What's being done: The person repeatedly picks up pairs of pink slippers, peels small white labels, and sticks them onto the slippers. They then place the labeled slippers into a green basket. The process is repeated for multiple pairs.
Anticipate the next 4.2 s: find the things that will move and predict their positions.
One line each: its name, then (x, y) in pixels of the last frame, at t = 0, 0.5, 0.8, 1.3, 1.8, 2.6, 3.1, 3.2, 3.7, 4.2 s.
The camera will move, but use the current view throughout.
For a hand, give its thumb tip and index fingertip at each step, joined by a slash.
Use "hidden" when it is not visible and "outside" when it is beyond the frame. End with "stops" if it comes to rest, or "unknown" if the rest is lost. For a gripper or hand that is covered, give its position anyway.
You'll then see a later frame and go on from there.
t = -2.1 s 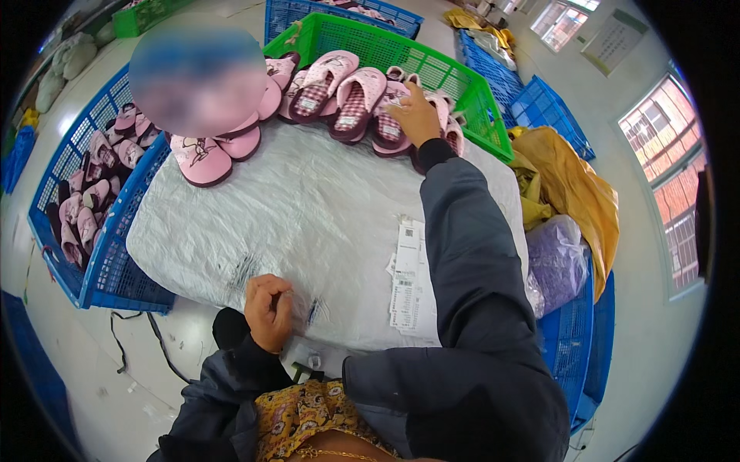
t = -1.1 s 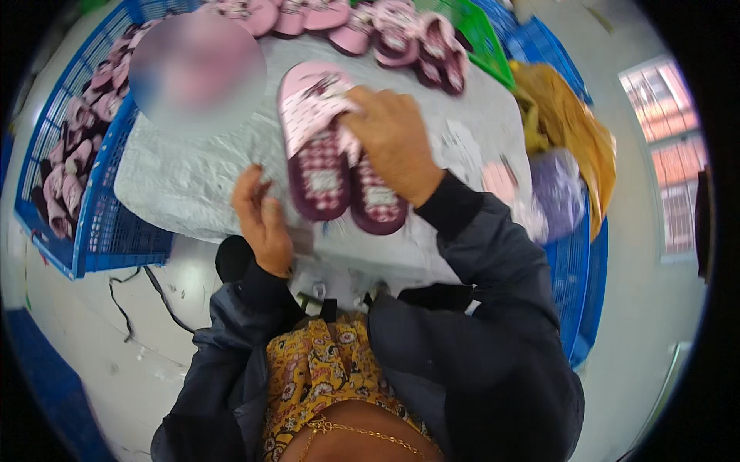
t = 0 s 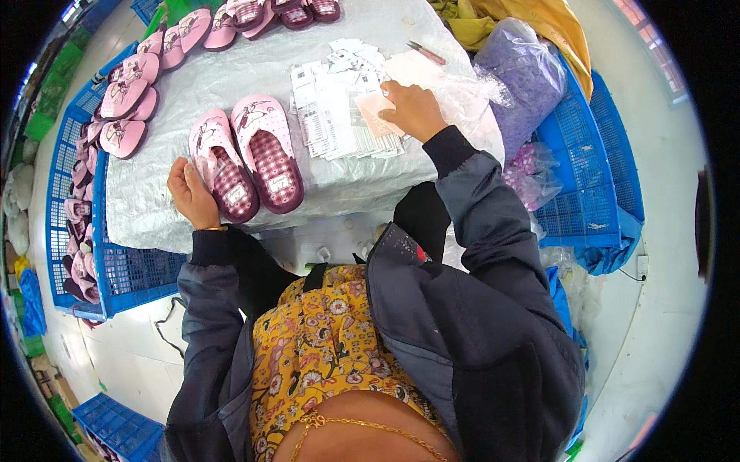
pink paper tag: (375, 112) (388, 111) (382, 152) (439, 120) (476, 137) (462, 191) (464, 193) (463, 194) (445, 207) (407, 203)
thin plastic tag string: hidden hidden hidden hidden hidden (437, 222) (428, 236) (428, 236) (427, 241) (406, 233)
left hand: (188, 167)/(183, 159) (177, 170)/(169, 158) (313, 139)/(312, 128) (389, 82)/(392, 92) (447, 108)/(446, 113) (427, 175)/(427, 170) (425, 184)/(431, 176) (426, 184)/(432, 176) (413, 190)/(422, 187) (385, 194)/(382, 192)
right hand: (381, 115)/(386, 94) (382, 94)/(388, 92) (357, 127)/(362, 124) (440, 167)/(439, 156) (420, 210)/(417, 203) (439, 186)/(446, 169) (436, 191)/(436, 178) (436, 191)/(436, 179) (428, 198)/(429, 191) (402, 210)/(410, 190)

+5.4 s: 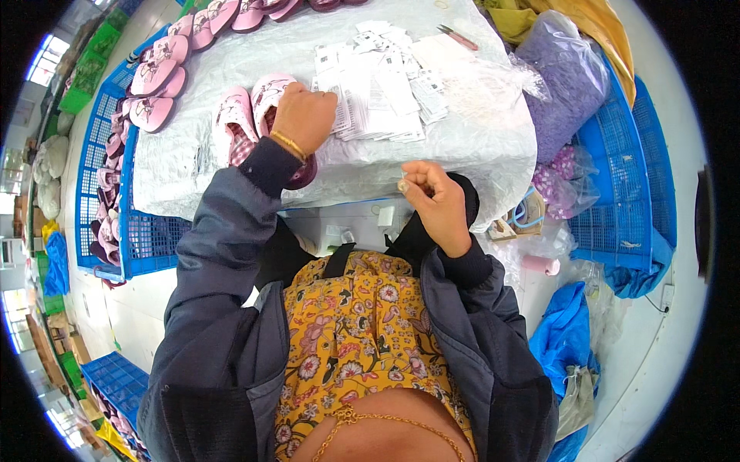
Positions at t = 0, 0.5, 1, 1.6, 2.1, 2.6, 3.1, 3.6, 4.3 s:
long white barcode label: hidden (363, 147) (347, 173) (344, 206) (347, 210) (349, 202) (363, 193) (363, 208) (347, 233)
left hand: (328, 108)/(324, 112) (348, 204)/(353, 194) (344, 193)/(345, 184) (354, 207)/(351, 192) (350, 196)/(350, 192) (345, 191)/(346, 188) (350, 202)/(348, 196) (362, 214)/(359, 206) (358, 207)/(355, 214)
right hand: (404, 183)/(406, 172) (369, 163)/(369, 161) (365, 185)/(367, 179) (359, 196)/(360, 187) (367, 190)/(369, 185) (371, 196)/(373, 182) (371, 199)/(372, 187) (369, 210)/(368, 204) (366, 219)/(370, 212)

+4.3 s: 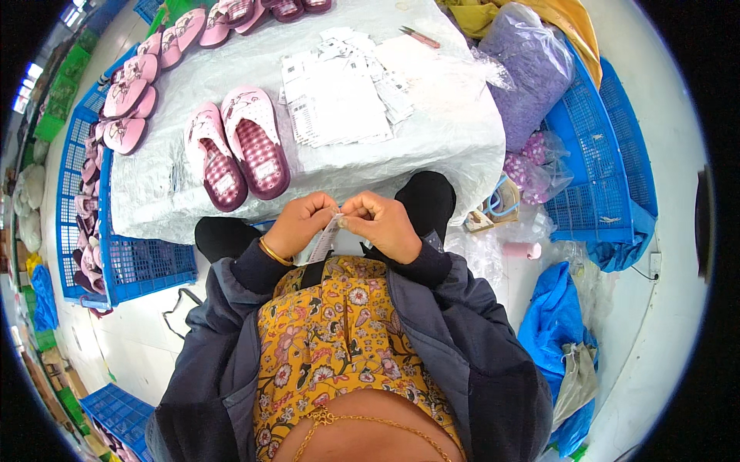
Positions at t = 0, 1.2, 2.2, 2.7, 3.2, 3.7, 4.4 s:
pink paper tag: hidden hidden (331, 207) (348, 212) (344, 204) (357, 206) (355, 201)
long white barcode label: (325, 238) hidden (365, 198) hidden hidden hidden (377, 192)
small white label: hidden hidden (353, 142) (347, 172) hidden hidden hidden
thin plastic tag string: hidden (365, 189) hidden hidden (354, 168) (364, 169) hidden
left hand: (334, 211)/(331, 219) (322, 79)/(313, 71) (337, 150)/(335, 143) (333, 165)/(330, 166) (338, 100)/(320, 106) (336, 70)/(324, 68) (338, 131)/(335, 126)
right hand: (343, 222)/(346, 215) (371, 195)/(372, 189) (348, 157)/(355, 138) (349, 180)/(356, 167) (357, 178)/(358, 171) (366, 179)/(368, 171) (356, 145)/(367, 124)

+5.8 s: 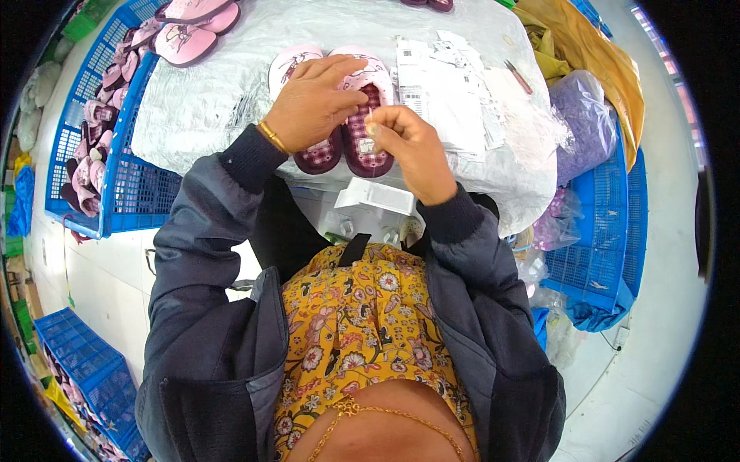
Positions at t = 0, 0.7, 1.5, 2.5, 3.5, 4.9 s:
pink paper tag: (391, 200) (342, 188) (341, 187) (350, 217) (333, 204) (329, 201)
long white barcode label: (356, 194) (379, 192) (380, 189) (371, 195) (362, 185) (349, 180)
left hand: (347, 104)/(359, 95) (339, 105)/(349, 102) (346, 107)/(350, 100) (309, 92)/(311, 92) (314, 105)/(328, 92) (318, 85)/(323, 77)
right hand: (371, 134)/(370, 125) (359, 134)/(366, 118) (357, 122)/(367, 113) (343, 114)/(347, 104) (344, 117)/(342, 99) (382, 170)/(384, 152)

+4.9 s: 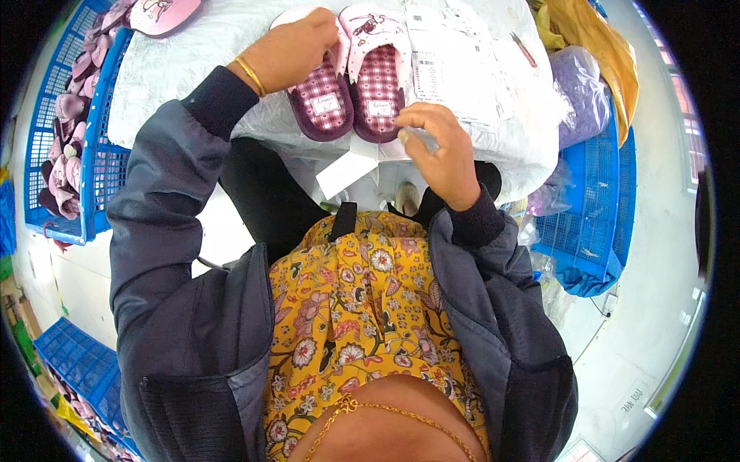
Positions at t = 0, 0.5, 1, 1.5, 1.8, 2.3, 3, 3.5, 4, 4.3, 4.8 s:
pair of pink slippers: (345, 75) (345, 75) (345, 75) (345, 75) (345, 75) (345, 75) (345, 75) (345, 75) (345, 75) (341, 68) (373, 58)
pink paper tag: (343, 173) (355, 170) (431, 75) (435, 79) (414, 82) (413, 87) hidden hidden hidden hidden hidden
long white barcode label: (365, 150) (386, 128) (403, 109) (414, 106) (409, 108) (410, 109) (401, 102) hidden hidden hidden hidden
left hand: (323, 47)/(328, 39) (318, 41)/(319, 32) (332, 47)/(335, 37) (345, 48)/(348, 44) (356, 63)/(362, 56) (365, 71)/(370, 67) (378, 79)/(380, 73) (373, 83)/(378, 76) (361, 79)/(365, 68) (294, 55)/(289, 49) (267, 64)/(262, 55)
right hand: (401, 139)/(403, 120) (388, 166)/(390, 147) (413, 91)/(417, 68) (445, 88)/(443, 72) (414, 84)/(411, 68) (408, 80)/(411, 73) (392, 84)/(398, 81) (392, 90)/(392, 81) (389, 87)/(394, 82) (353, 80)/(367, 53) (406, 39)/(407, 24)

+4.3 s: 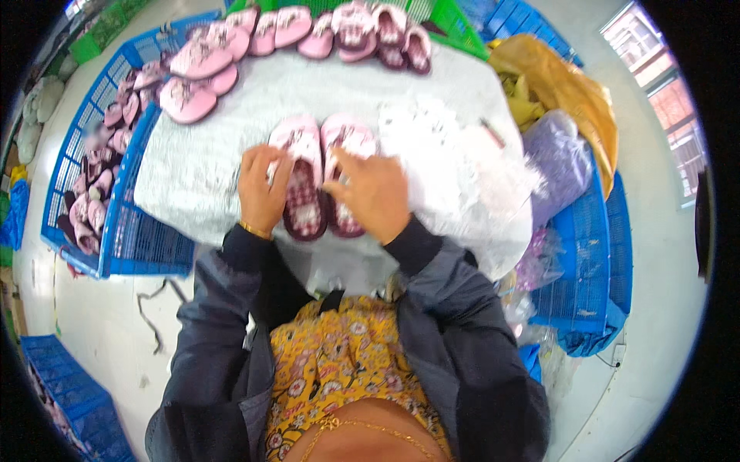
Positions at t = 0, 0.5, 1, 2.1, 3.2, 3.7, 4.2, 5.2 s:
pair of pink slippers: (325, 173) (351, 164) outside hidden hidden hidden hidden hidden
pair of pink slippers: (370, 27) (370, 27) (370, 27) (323, 165) (360, 175) stops
pink paper tag: hidden (443, 184) (443, 184) (443, 184) (445, 178) (411, 231) (478, 189) (486, 218)
left hand: (287, 162)/(283, 157) (268, 166)/(265, 158) (269, 176)/(266, 168) (258, 163)/(259, 146) (340, 161)/(341, 144) (427, 205)/(426, 209) (483, 162)/(483, 167) (493, 198)/(490, 197)
right hand: (330, 186)/(342, 162) (374, 148)/(375, 133) (396, 6)/outside (329, 159)/(335, 139) (456, 195)/(456, 188) (447, 251)/(455, 243) (459, 254)/(467, 249) (419, 300)/(418, 300)

